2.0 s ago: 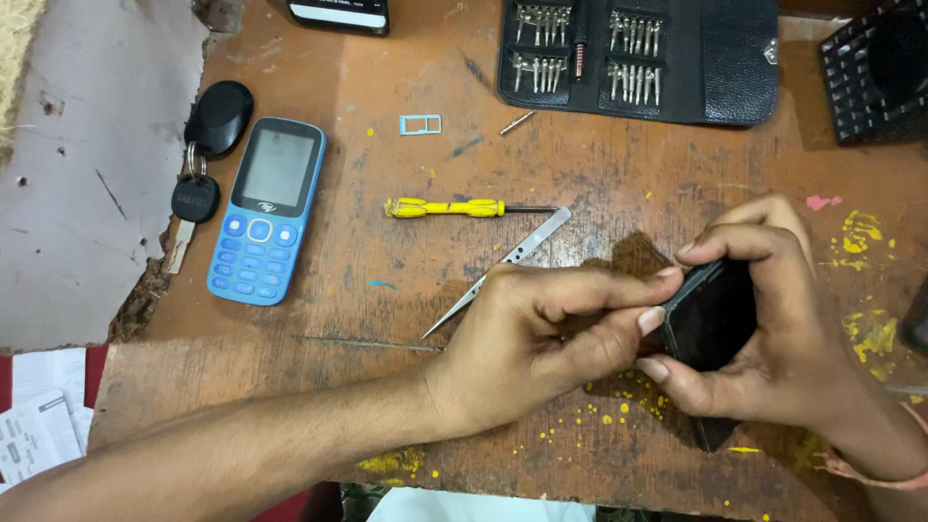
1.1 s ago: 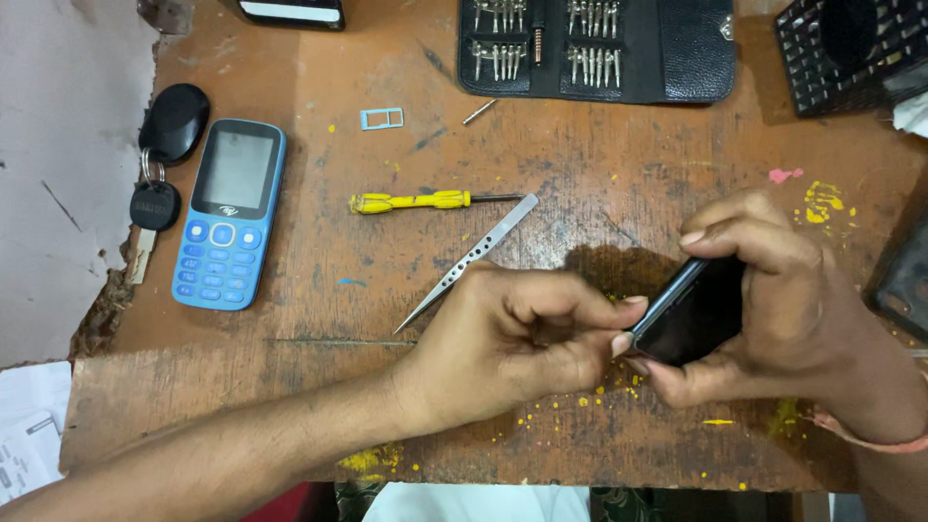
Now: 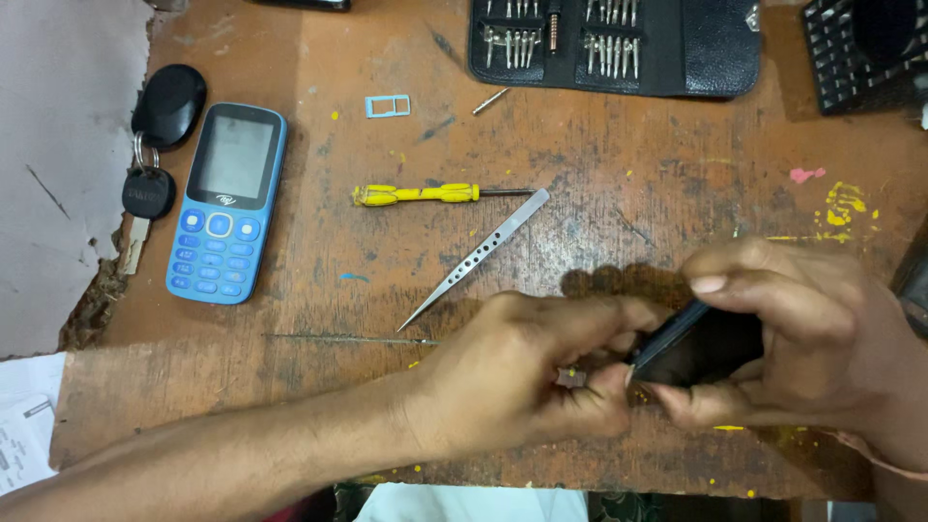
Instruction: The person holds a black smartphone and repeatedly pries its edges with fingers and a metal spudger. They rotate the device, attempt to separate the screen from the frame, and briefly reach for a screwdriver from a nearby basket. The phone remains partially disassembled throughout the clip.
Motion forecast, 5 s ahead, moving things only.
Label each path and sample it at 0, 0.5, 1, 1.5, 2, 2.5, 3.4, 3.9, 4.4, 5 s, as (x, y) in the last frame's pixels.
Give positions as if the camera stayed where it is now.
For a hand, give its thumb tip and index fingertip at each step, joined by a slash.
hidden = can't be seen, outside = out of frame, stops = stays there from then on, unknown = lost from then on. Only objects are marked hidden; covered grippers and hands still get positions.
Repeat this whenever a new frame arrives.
black smartphone: (703, 345) (691, 272) (691, 292) (689, 300) (679, 296) (665, 316) (649, 328) (648, 312) (654, 301) (660, 280)
left hand: (623, 384)/(651, 331) (604, 323)/(638, 257) (618, 351)/(668, 255) (612, 359)/(675, 263) (621, 353)/(659, 247) (623, 343)/(656, 250) (608, 326)/(630, 277) (606, 322)/(618, 288) (601, 310)/(629, 245) (595, 340)/(626, 214)
right hand: (664, 393)/(703, 285) (633, 309)/(734, 188) (626, 327)/(702, 230) (617, 328)/(692, 237) (621, 330)/(691, 226) (603, 368)/(663, 243) (601, 349)/(644, 271) (591, 341)/(653, 262) (597, 348)/(651, 237) (621, 330)/(644, 210)

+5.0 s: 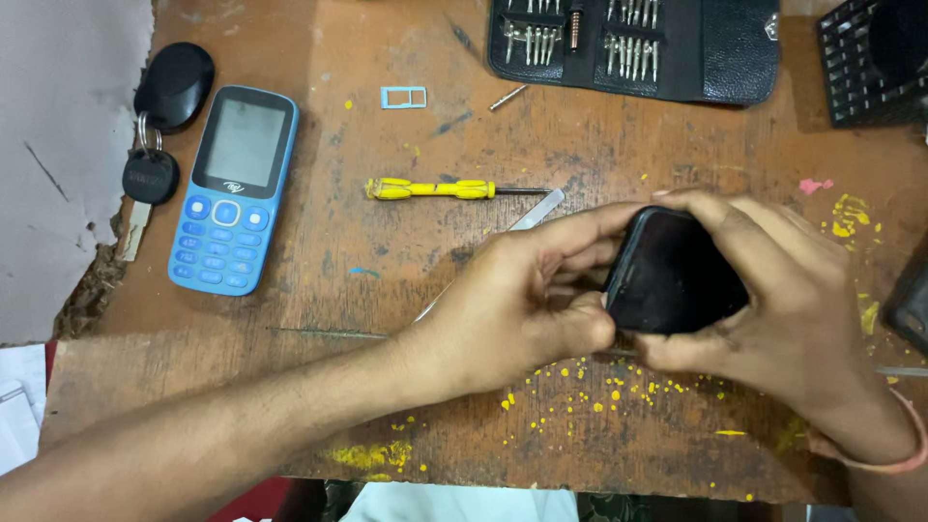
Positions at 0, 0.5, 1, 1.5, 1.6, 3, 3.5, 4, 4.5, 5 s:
black smartphone: (679, 278) (673, 279) (679, 282) (678, 282) (681, 285) (677, 341) (668, 345) (681, 335) (714, 323) (748, 323)
left hand: (612, 335)/(650, 211) (602, 328)/(640, 192) (602, 301)/(646, 198) (602, 305)/(634, 172) (602, 306)/(634, 167) (624, 303)/(672, 232) (626, 306)/(653, 263) (652, 326)/(665, 285) (636, 346)/(659, 313) (639, 347)/(654, 307)
right hand: (633, 327)/(666, 208) (636, 343)/(656, 203) (632, 349)/(659, 197) (630, 341)/(678, 197) (629, 343)/(675, 199) (640, 376)/(688, 243) (633, 386)/(677, 248) (627, 359)/(715, 236) (648, 361)/(756, 253) (682, 346)/(822, 311)

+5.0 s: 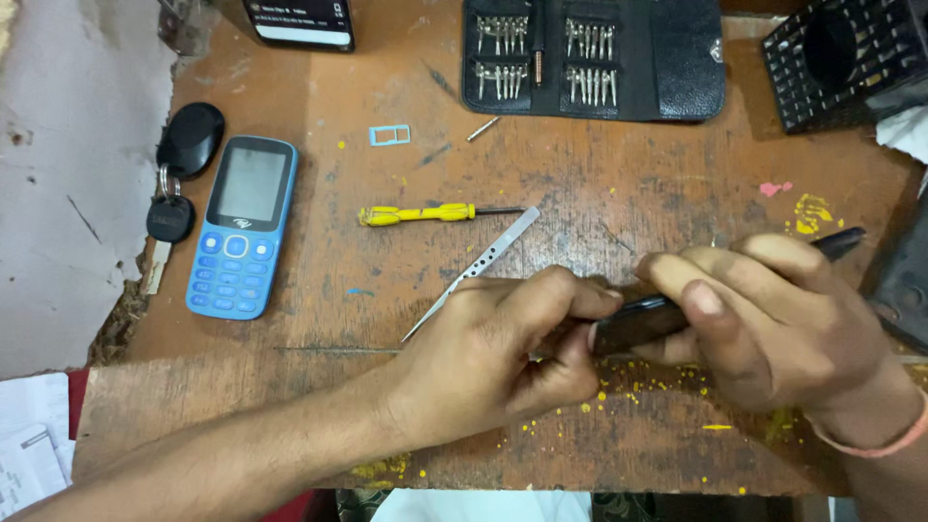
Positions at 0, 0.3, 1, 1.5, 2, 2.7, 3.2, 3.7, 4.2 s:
black smartphone: (674, 312) (648, 309) (629, 315) (675, 300) (653, 277) (704, 257) (693, 246) (656, 246) (665, 237)
left hand: (591, 344)/(597, 305) (593, 312)/(602, 271) (578, 313)/(599, 248) (645, 379)/(633, 199) (639, 359)/(633, 233) (634, 394)/(662, 281) (636, 363)/(645, 281) (618, 349)/(620, 253) (578, 324)/(593, 232)
right hand: (632, 340)/(705, 290) (617, 343)/(625, 262) (609, 370)/(603, 246) (651, 317)/(656, 187) (673, 242)/(673, 176) (777, 175)/(664, 160) (764, 164)/(629, 189) (727, 170)/(637, 175) (731, 171)/(658, 171)

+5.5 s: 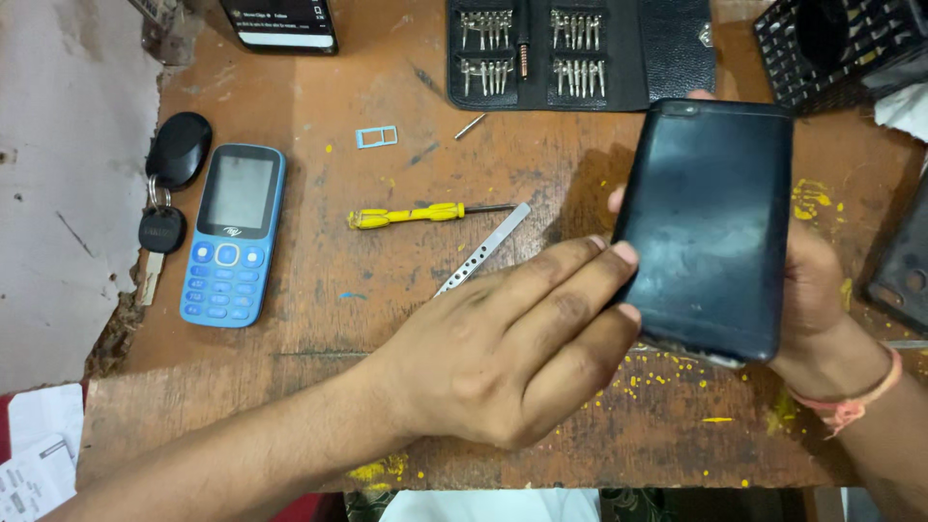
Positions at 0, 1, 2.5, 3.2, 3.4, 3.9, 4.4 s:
black smartphone: (706, 229) (720, 298) (632, 345) (589, 287) (582, 277) (570, 237) (560, 204)
left hand: (608, 343)/(615, 302) (625, 446)/(649, 412) (576, 278)/(577, 187) (519, 199)/(513, 165) (506, 191)/(506, 156) (464, 154)/(468, 143) (444, 136)/(449, 122)
right hand: (748, 214)/(649, 182) (774, 298)/(679, 244) (595, 337)/(587, 316) (676, 401)/(596, 223) (662, 435)/(600, 238) (658, 343)/(679, 237) (673, 309)/(671, 226)

